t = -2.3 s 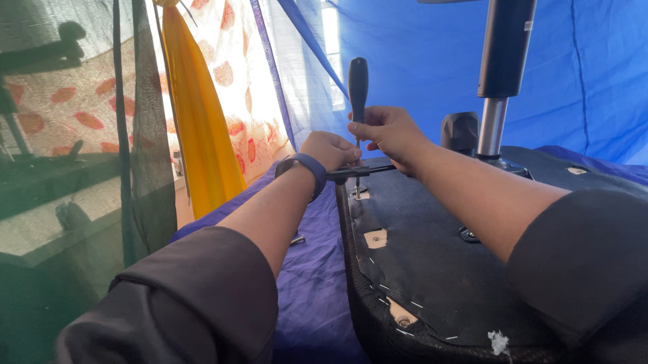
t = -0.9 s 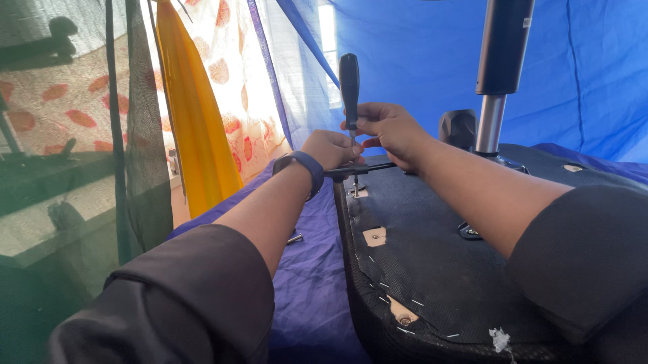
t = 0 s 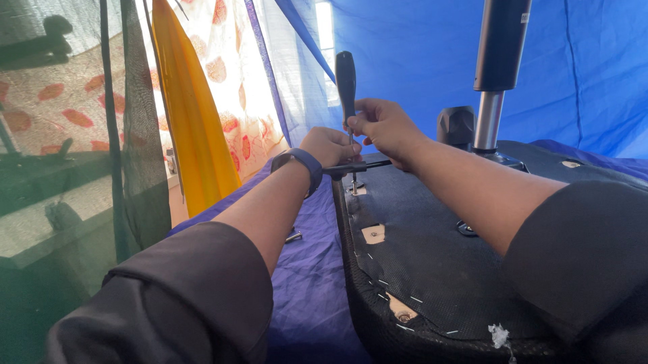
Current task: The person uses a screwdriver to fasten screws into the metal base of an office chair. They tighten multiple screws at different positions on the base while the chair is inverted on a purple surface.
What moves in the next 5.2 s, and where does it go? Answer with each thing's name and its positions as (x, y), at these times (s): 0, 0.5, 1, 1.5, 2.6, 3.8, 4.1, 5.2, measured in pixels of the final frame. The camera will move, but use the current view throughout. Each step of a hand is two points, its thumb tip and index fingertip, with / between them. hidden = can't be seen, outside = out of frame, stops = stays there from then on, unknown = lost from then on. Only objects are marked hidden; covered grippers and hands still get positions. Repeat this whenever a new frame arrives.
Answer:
right hand: (349, 120)/(343, 111) (347, 119)/(346, 119) (347, 121)/(346, 114) (346, 120)/(350, 107) (353, 112)/(350, 110) (350, 113)/(353, 106) stops

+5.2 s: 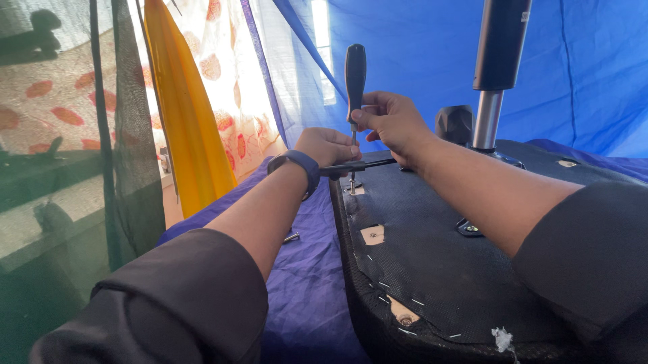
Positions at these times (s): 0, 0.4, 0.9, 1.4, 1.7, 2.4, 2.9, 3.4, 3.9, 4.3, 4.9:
black-handled screwdriver: (354, 111) (349, 113) (365, 113) (383, 108) (392, 111) (395, 114) (396, 115) (399, 113) (416, 110) (505, 109) (549, 145)
metal screw: (352, 188) (354, 187) (358, 187) (363, 183) (365, 180) (329, 198) (308, 209) (323, 225) stops
black office chair: (483, 189) (483, 189) (483, 189) (483, 189) (483, 189) (483, 189) (483, 189) (483, 189) (483, 189) (483, 189) (503, 186)
left hand: (355, 148)/(355, 148) (359, 151)/(356, 156) (359, 163)/(352, 173) (360, 167)/(354, 178) (363, 161)/(360, 172) (334, 164)/(337, 168) (312, 201)/(306, 208) (314, 188)/(315, 194) (357, 207)/(346, 224) (361, 223)/(358, 252) (384, 220)/(381, 244)
right hand: (354, 113)/(353, 106) (351, 112)/(349, 112) (365, 111)/(361, 111) (384, 101)/(381, 106) (394, 100)/(392, 106) (398, 103)/(396, 110) (401, 104)/(398, 111) (405, 102)/(401, 109) (396, 94)/(396, 112) (487, 127)/(487, 127) (530, 153)/(516, 149)

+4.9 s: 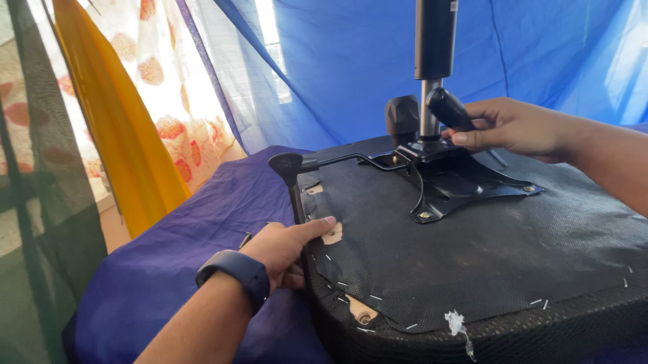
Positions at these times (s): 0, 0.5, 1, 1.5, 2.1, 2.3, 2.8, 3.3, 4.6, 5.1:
black-handled screwdriver: (470, 129) (456, 112) (478, 89) (405, 116) (391, 134) (390, 136) (393, 135) (391, 137) (387, 136) (393, 136)
black office chair: (432, 175) (439, 175) (459, 172) (426, 189) stops
left hand: (328, 221)/(329, 245) (324, 220)/(323, 227) (334, 211)/(302, 230) (409, 166)/(410, 166) (405, 190)/(409, 188) (405, 191)/(408, 190) (408, 192)/(409, 191) (403, 181)/(407, 184) (401, 174)/(399, 174) (407, 179)/(410, 181)
right hand: (454, 138)/(443, 136) (442, 116)/(435, 125) (456, 106)/(451, 103) (394, 96)/(386, 99) (383, 115)/(364, 113) (382, 116)/(362, 111) (383, 121)/(362, 110) (394, 116)/(377, 111) (397, 113)/(379, 117) (397, 115)/(386, 119)

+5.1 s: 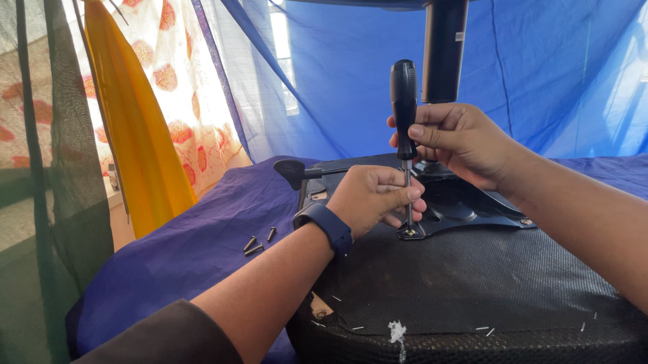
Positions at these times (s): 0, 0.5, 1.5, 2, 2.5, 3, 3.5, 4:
left hand: (417, 188)/(420, 191) (411, 179)/(419, 182) (408, 178)/(420, 186) (406, 178)/(417, 185) (406, 181)/(418, 192) (412, 183)/(418, 193) (421, 197)/(410, 200) (419, 192)/(411, 190)
right hand: (411, 128)/(401, 132) (408, 129)/(394, 122) (406, 135)/(396, 132) (405, 137)/(395, 136) (410, 140)/(391, 136) (412, 136)/(391, 125) stops

